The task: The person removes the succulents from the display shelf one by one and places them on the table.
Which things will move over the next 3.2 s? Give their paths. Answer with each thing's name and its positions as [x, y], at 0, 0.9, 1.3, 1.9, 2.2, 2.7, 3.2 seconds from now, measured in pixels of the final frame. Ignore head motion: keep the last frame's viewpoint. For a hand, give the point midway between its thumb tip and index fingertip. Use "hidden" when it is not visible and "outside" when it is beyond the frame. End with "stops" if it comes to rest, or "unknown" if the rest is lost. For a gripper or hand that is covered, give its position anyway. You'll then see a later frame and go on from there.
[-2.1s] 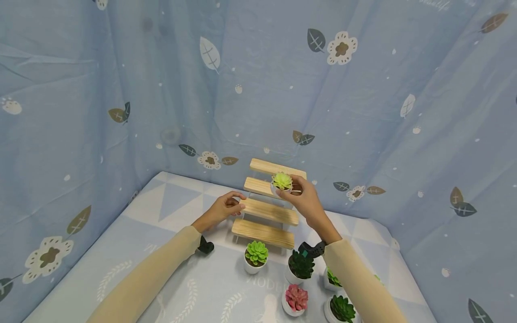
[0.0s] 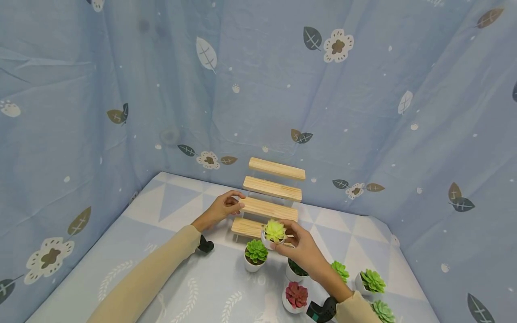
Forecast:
yellow-green succulent in white pot: [274, 233] [263, 260] [261, 266] [258, 274] [254, 277] [248, 282] [247, 286]
right hand: [270, 233] [260, 259] [258, 265] [254, 273] [249, 277] [244, 282] [244, 287]

